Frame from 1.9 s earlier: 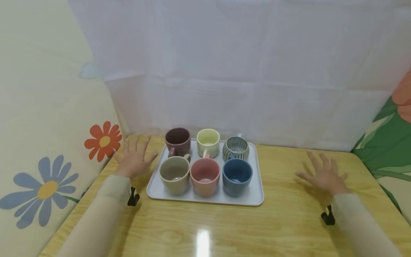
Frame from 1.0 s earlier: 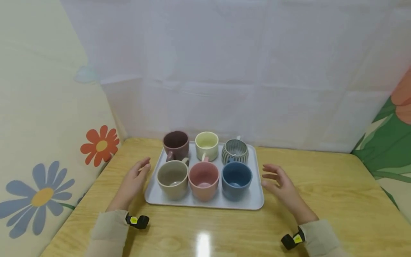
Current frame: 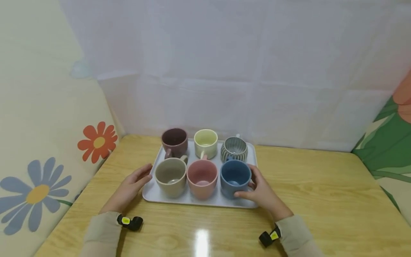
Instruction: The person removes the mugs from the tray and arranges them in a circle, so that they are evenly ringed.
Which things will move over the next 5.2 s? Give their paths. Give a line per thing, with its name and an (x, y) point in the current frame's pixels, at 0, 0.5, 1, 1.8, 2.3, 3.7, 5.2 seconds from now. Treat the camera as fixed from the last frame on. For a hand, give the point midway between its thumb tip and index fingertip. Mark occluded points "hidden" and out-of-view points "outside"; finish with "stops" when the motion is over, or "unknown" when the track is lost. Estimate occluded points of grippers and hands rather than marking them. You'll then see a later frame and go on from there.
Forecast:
blue mug: (235, 178) (236, 179) (235, 178) (238, 177) (246, 171) (291, 157) (323, 159)
right hand: (224, 177) (223, 178) (222, 177) (224, 176) (233, 170) (279, 155) (311, 156)

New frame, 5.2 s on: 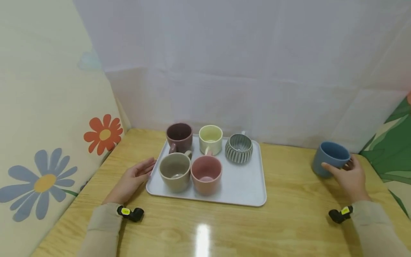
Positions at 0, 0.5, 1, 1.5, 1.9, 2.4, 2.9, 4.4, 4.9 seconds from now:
pink mug: (206, 175) (206, 175) (206, 175) (206, 175) (206, 175) (206, 175) (206, 175) (206, 176) (214, 177)
right hand: (317, 156) (322, 154) (323, 155) (314, 165) (296, 165) (265, 162) (230, 168) (197, 175) (205, 176)

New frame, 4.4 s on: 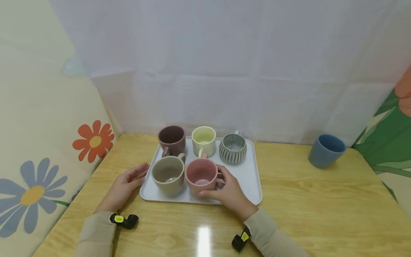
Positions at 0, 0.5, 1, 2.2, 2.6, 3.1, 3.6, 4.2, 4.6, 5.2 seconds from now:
pink mug: (201, 178) (209, 179) (216, 177) (266, 147) (270, 151) (277, 151) (287, 152) (294, 153) stops
right hand: (192, 177) (199, 178) (205, 176) (254, 147) (257, 149) (267, 149) (276, 149) (281, 150) (284, 150) (287, 151)

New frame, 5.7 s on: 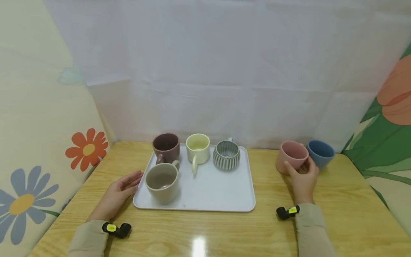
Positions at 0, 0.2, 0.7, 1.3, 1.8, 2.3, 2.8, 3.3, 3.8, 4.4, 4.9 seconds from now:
striped mug: (226, 155) (226, 155) (226, 155) (226, 155) (226, 155) (227, 156) (226, 156) (229, 159) (238, 159) (255, 155) (279, 151)
right hand: (281, 157) (281, 157) (284, 158) (287, 156) (236, 154) (220, 152) (216, 152) (218, 155) (229, 155) (246, 152) (268, 149)

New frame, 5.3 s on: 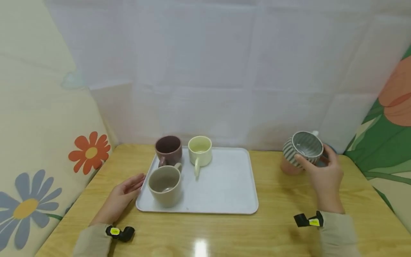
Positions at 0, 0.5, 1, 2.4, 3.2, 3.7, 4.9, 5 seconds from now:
striped mug: (303, 149) (327, 149) (349, 155) (351, 175) (346, 181) (342, 183) stops
right hand: (294, 147) (318, 147) (339, 153) (343, 171) (340, 178) (339, 181) (345, 165) (340, 161)

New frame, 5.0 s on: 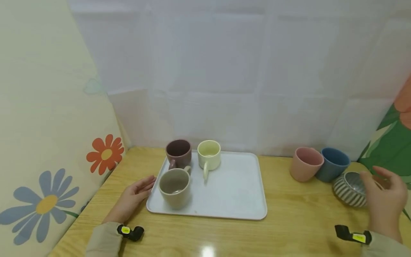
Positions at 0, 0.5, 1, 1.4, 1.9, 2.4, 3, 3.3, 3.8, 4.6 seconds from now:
right hand: (353, 167) (300, 165) (272, 170) (248, 175) (218, 176) (200, 170) (190, 173) (193, 174) (199, 173) (203, 171)

